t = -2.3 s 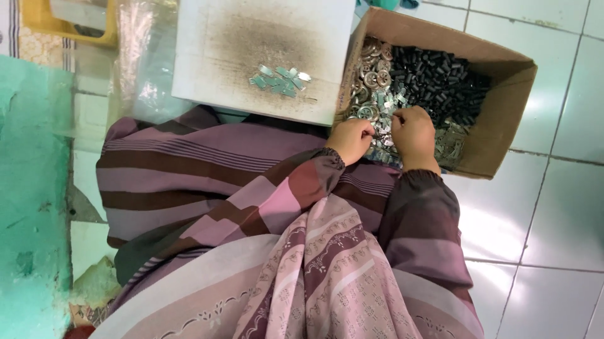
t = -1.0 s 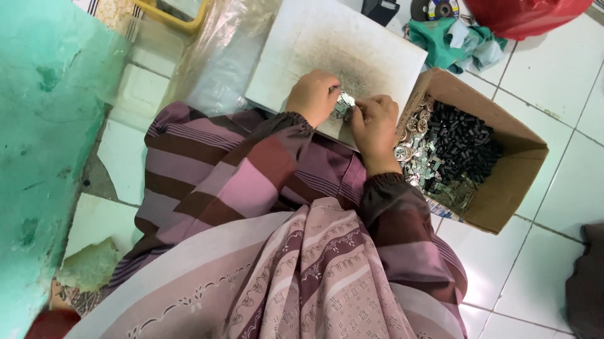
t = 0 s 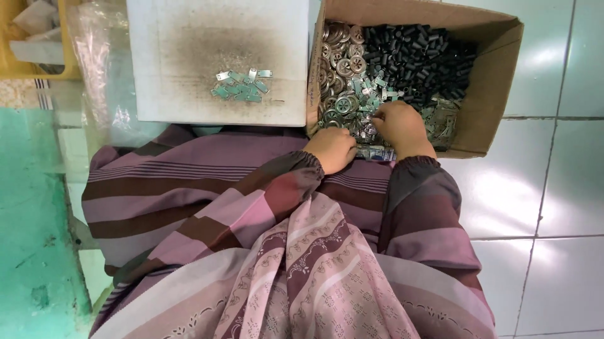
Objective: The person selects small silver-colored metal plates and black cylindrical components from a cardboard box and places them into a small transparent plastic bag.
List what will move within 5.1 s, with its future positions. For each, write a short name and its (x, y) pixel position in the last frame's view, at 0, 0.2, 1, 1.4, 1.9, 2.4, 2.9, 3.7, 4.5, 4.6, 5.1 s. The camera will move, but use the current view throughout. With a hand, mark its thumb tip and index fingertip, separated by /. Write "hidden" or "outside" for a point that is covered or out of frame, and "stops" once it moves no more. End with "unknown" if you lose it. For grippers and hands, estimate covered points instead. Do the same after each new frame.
small silver metal plate: hidden hidden hidden hidden hidden (376, 105) (371, 117) (327, 125) (233, 89) (230, 90) hidden
small silver metal plate: hidden hidden hidden hidden hidden hidden hidden hidden (252, 93) (248, 89) (256, 114)
left hand: (358, 146)/(346, 152) (357, 132)/(348, 141) (344, 116)/(345, 119) (359, 116)/(362, 118) (372, 122)/(371, 120) (366, 118)/(372, 109) (361, 124)/(365, 117) (320, 131)/(324, 117) (230, 99)/(228, 88) (226, 100)/(224, 89) (257, 117)/(254, 106)
right hand: (377, 119)/(376, 116) (371, 121)/(375, 117) (387, 110)/(387, 108) (390, 106)/(388, 95) (390, 102)/(387, 92) (393, 104)/(393, 93) (387, 118)/(385, 112) (332, 135)/(332, 136) (252, 102)/(255, 99) (251, 93)/(254, 90) (252, 125)/(251, 112)

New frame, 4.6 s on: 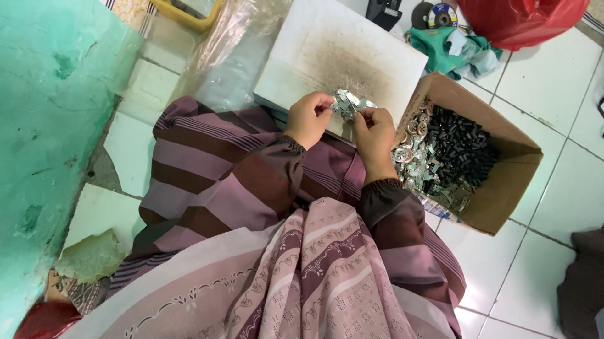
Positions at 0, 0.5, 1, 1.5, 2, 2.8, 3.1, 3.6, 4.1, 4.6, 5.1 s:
small silver metal plate: (353, 110) (354, 132) (432, 175) hidden hidden hidden hidden hidden hidden hidden hidden
left hand: (329, 110)/(332, 101) (348, 135)/(352, 125) (402, 179)/(413, 171) (399, 179)/(407, 178) (402, 179)/(408, 180) (337, 113)/(340, 107) (336, 114)/(339, 106) (398, 182)/(400, 180) (406, 210)/(400, 203) (399, 187)/(394, 188) (397, 165)/(394, 167)
right hand: (355, 114)/(358, 113) (352, 140)/(354, 130) (436, 180)/(438, 174) (414, 173)/(413, 167) (411, 170)/(411, 169) (355, 121)/(356, 117) (346, 124)/(349, 120) (442, 187)/(444, 180) (426, 187)/(421, 182) (412, 177)/(411, 172) (411, 175)/(413, 175)

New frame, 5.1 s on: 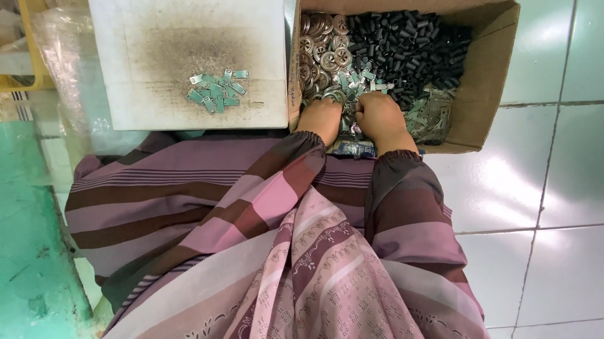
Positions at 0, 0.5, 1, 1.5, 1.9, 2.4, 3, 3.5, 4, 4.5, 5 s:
small transparent plastic bag: hidden hidden hidden hidden hidden hidden hidden hidden hidden (108, 114) (86, 128)
small silver metal plate: hidden hidden (354, 110) (324, 114) (251, 99) (232, 92) hidden hidden hidden hidden hidden
left hand: (332, 114)/(332, 117) (329, 114)/(328, 117) (336, 114)/(344, 109) (311, 122)/(317, 113) (242, 108)/(247, 104) (216, 99)/(224, 94) (222, 171)/(223, 173) (146, 180)/(152, 177) (95, 119)/(98, 108) (91, 121)/(89, 106) (69, 127)/(75, 126)
right hand: (361, 114)/(363, 113) (361, 112)/(363, 113) (364, 107)/(363, 103) (334, 116)/(333, 112) (259, 99)/(259, 94) (244, 93)/(239, 85) (226, 173)/(220, 171) (172, 165)/(164, 157) (110, 108)/(105, 107) (104, 93)/(109, 94) (101, 114)/(89, 116)

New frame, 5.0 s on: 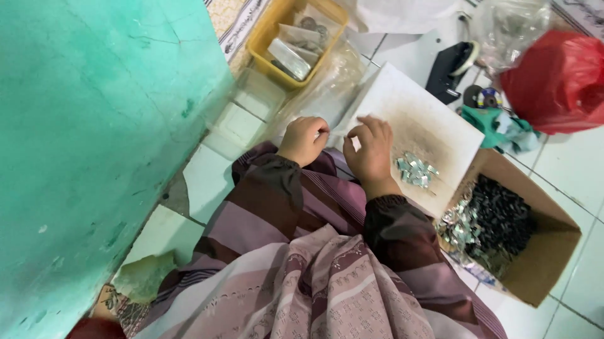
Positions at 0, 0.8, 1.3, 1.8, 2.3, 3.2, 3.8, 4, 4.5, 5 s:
small transparent plastic bag: (334, 139) (417, 232) (426, 267) (430, 275) (427, 296) (441, 293) (447, 301) (440, 291) (398, 257) (449, 250)
left hand: (323, 131)/(327, 133) (385, 225)/(383, 228) (406, 251)/(392, 257) (417, 262)/(434, 244) (426, 270)/(437, 273) (441, 278)/(447, 283) (445, 288)/(447, 283) (440, 278)/(434, 281) (430, 287)/(435, 274) (427, 228)/(463, 232)
right hand: (349, 138)/(352, 137) (450, 231)/(454, 232) (467, 256)/(476, 256) (465, 273)/(469, 279) (451, 295)/(452, 299) (456, 292)/(455, 290) (435, 317)/(445, 312) (443, 295)/(440, 293) (405, 284)/(418, 283) (475, 229)/(482, 225)

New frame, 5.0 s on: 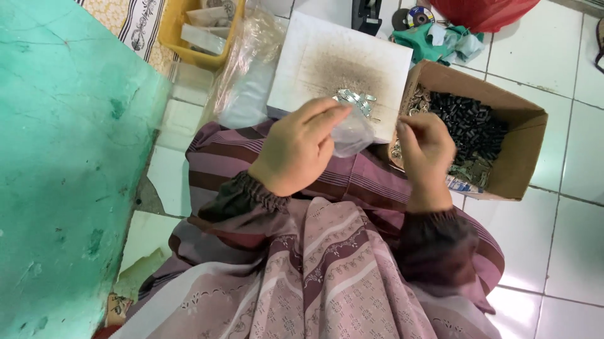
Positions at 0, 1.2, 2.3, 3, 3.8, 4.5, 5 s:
small transparent plastic bag: (349, 135) (308, 133) (315, 133) (332, 139) (334, 140) (330, 133) (332, 133)
left hand: (326, 123)/(352, 111) (286, 124)/(305, 110) (296, 126)/(317, 111) (315, 125)/(336, 112) stops
right hand: (401, 123)/(404, 117) (361, 119)/(361, 115) (364, 122)/(367, 116) (350, 129)/(344, 124) (370, 112)/(369, 108) stops

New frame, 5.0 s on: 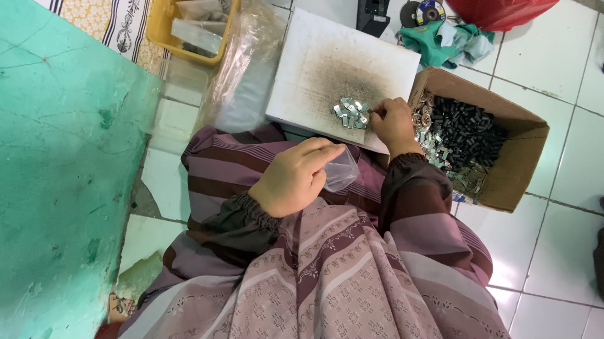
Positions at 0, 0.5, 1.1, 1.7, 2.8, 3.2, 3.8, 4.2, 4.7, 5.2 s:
small transparent plastic bag: (341, 169) (344, 176) (337, 188) (325, 181) (324, 178) (324, 177) (340, 186) (346, 198) (345, 185) (335, 173)
left hand: (321, 161)/(345, 149) (327, 161)/(349, 149) (315, 175)/(343, 162) (305, 169)/(330, 156) (303, 168)/(328, 156) (303, 167)/(329, 153) (322, 175)/(345, 164) (332, 181)/(355, 170) (326, 173)/(351, 159) (314, 163)/(340, 148)
right hand: (375, 114)/(377, 111) (360, 165)/(354, 162) (371, 128)/(371, 123) (353, 122)/(360, 113) (353, 119)/(358, 112) (356, 119)/(358, 116) (373, 173)/(377, 169) (361, 186)/(361, 181) (378, 132)/(379, 126) (363, 129)/(364, 125)

